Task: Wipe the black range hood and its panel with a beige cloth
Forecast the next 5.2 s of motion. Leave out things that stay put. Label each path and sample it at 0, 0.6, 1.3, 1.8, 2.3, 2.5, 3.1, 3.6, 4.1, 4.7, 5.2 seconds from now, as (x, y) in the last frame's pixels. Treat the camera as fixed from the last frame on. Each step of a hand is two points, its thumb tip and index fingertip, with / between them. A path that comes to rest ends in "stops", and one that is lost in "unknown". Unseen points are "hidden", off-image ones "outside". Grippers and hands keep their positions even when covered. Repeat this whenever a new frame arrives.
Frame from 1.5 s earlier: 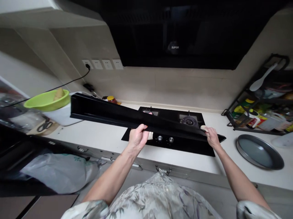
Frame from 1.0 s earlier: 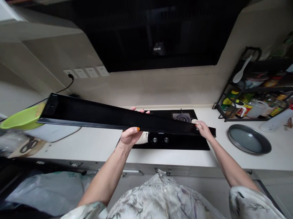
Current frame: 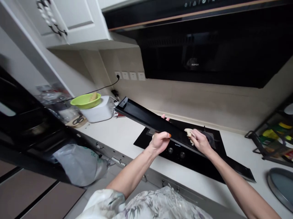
long black range hood panel: (174, 132) (169, 135) (176, 139) (179, 139) (182, 139) (183, 139) (178, 129) (176, 130) (176, 131) (169, 128) (172, 134)
beige cloth: (189, 133) (137, 110) (193, 143) (272, 205) (208, 152) (216, 161) (230, 164) (189, 132) (223, 155) (175, 127) (218, 158)
left hand: (171, 136)/(168, 118) (175, 141)/(170, 136) (170, 135)/(169, 128) unknown
right hand: (190, 135)/(188, 136) (138, 111)/(139, 112) (192, 142)/(194, 137) (283, 206)/(275, 201) (211, 162)/(208, 155) (218, 167)/(213, 158) (225, 169)/(229, 161) (187, 137)/(187, 129) (224, 163)/(221, 153) (172, 137)/(169, 128) (210, 164)/(206, 155)

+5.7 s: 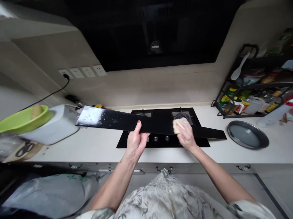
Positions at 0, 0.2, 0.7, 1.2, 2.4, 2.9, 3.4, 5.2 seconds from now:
long black range hood panel: (151, 125) (150, 124) (149, 125) (149, 124) (161, 120) (161, 124) (152, 127) (152, 131)
beige cloth: (179, 125) (181, 123) (162, 119) (163, 118) (144, 116) (140, 119) (169, 126) (177, 126)
left hand: (140, 120)/(141, 119) (141, 119)/(142, 118) (142, 119)/(142, 117) (141, 119)/(142, 117) (126, 114)/(143, 110) (116, 122)/(135, 112) (119, 122)/(128, 117) (110, 120)/(119, 117)
right hand: (176, 133)/(171, 127) (171, 129)/(175, 123) (159, 123)/(160, 118) (157, 123)/(159, 118) (145, 133)/(136, 126) (138, 131)/(131, 124) (173, 137)/(165, 131) (172, 133)/(169, 128)

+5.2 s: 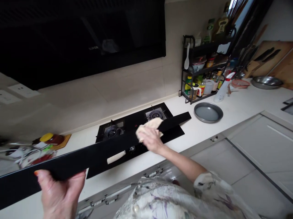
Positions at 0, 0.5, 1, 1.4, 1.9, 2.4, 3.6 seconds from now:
long black range hood panel: (117, 146) (121, 149) (110, 153) (117, 147) (112, 153) (118, 149) (104, 157)
beige cloth: (149, 127) (178, 114) (144, 133) (91, 163) (172, 118) (77, 153) (169, 123)
left hand: (36, 161)/(54, 150) (38, 166)/(60, 156) (31, 173)/(50, 165) (17, 188)/(39, 169) (20, 193)/(50, 167) (39, 178)/(62, 158) outside/(17, 179)
right hand: (145, 137)/(141, 133) (167, 120)/(169, 116) unknown

